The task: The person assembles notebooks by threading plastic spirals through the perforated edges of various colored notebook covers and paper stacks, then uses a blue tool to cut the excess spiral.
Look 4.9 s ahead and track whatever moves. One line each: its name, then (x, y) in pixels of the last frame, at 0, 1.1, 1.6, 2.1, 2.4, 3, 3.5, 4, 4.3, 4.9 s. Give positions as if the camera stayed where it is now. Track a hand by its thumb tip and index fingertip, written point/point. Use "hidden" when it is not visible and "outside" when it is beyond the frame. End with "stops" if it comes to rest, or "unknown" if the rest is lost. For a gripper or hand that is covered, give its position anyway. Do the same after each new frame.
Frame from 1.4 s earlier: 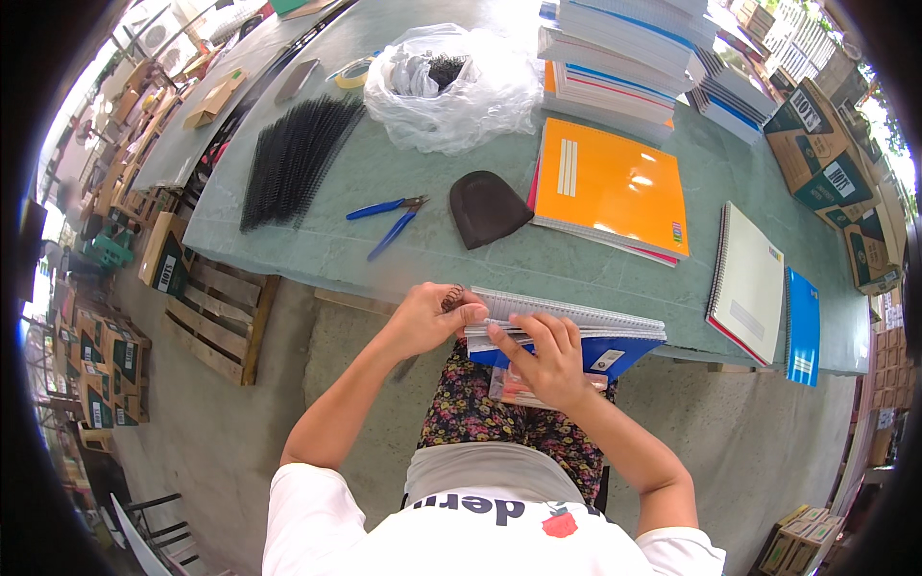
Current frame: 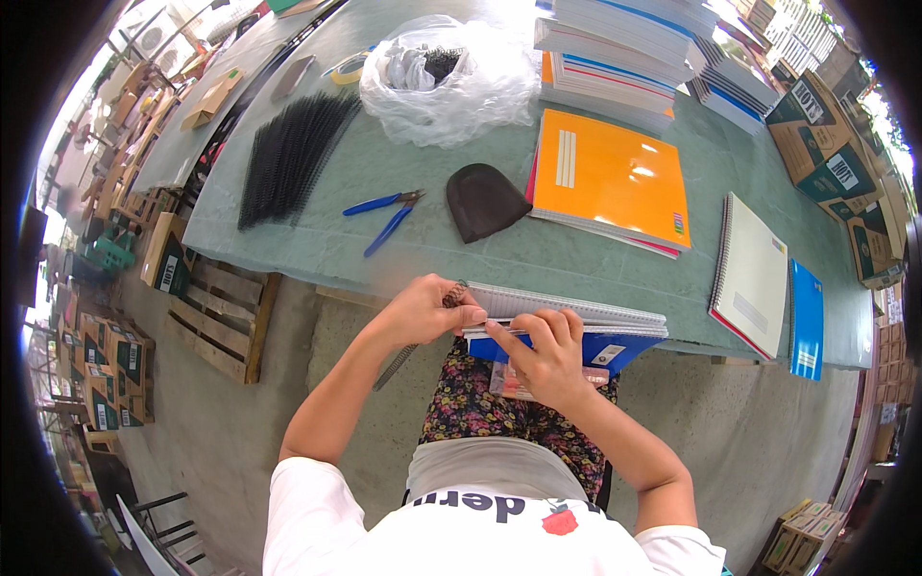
blue-covered notebook: (588, 347) (579, 333) (578, 338) (573, 341) (578, 341) (579, 340) (579, 340) (575, 343) (561, 342) (552, 342)
black plastic spiral coil: (402, 357) (450, 331) (456, 330) (431, 368) (438, 346) (438, 341) (444, 327) (434, 322) (419, 306) (411, 300)
dark brown rounded rubber pad: (484, 202) (484, 202) (484, 202) (484, 202) (484, 202) (484, 202) (484, 202) (484, 202) (485, 189) (465, 347)
left hand: (485, 317)/(476, 320) (448, 318)/(454, 309) (461, 318)/(456, 323) (456, 312)/(465, 324) (464, 339)/(463, 337) (465, 327)/(463, 316) (442, 341)/(435, 329) (454, 267)/(456, 269) (457, 177)/(444, 152) (442, 318)/(451, 303)
right hand: (510, 356)/(494, 328) (483, 311)/(484, 292) (489, 315)/(481, 301) (478, 326)/(473, 309) (484, 324)/(480, 302) (492, 324)/(485, 307) (495, 325)/(489, 315) (478, 315)/(483, 308) (462, 317)/(463, 304) (555, 332)/(560, 322)

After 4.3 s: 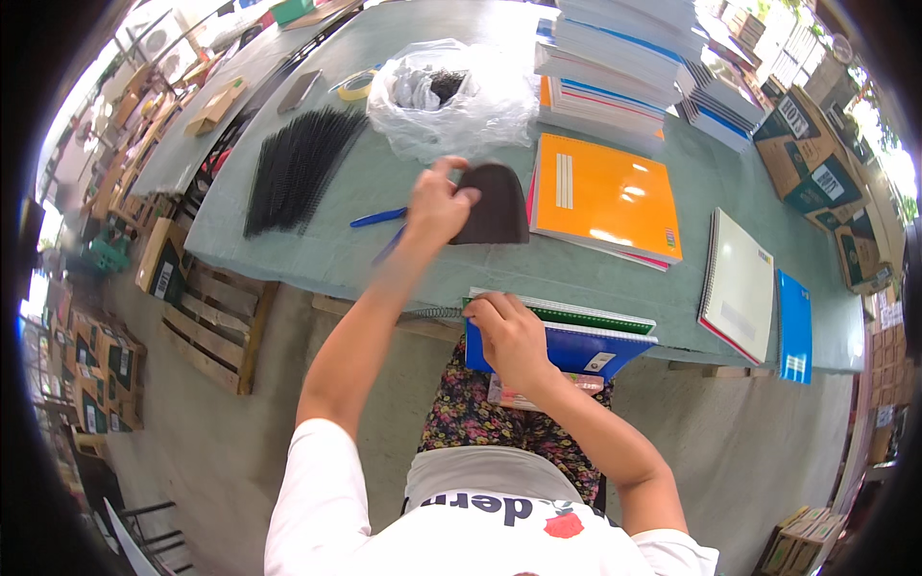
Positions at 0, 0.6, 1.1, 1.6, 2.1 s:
blue-covered notebook: (562, 348) (552, 350) (541, 350) (544, 348) (551, 348)
black plastic spiral coil: (429, 312) (423, 306) (409, 315) (428, 309) (449, 310)
dark brown rounded rubber pad: (493, 206) (473, 351) (481, 373) (492, 360) (514, 365)
left hand: (468, 194)/(456, 170) (451, 324)/(461, 310) (470, 358)/(490, 344) (480, 342)/(492, 327) (500, 354)/(517, 349)
right hand: (469, 324)/(471, 312) (555, 341)/(560, 331) (549, 344)/(546, 338) stops

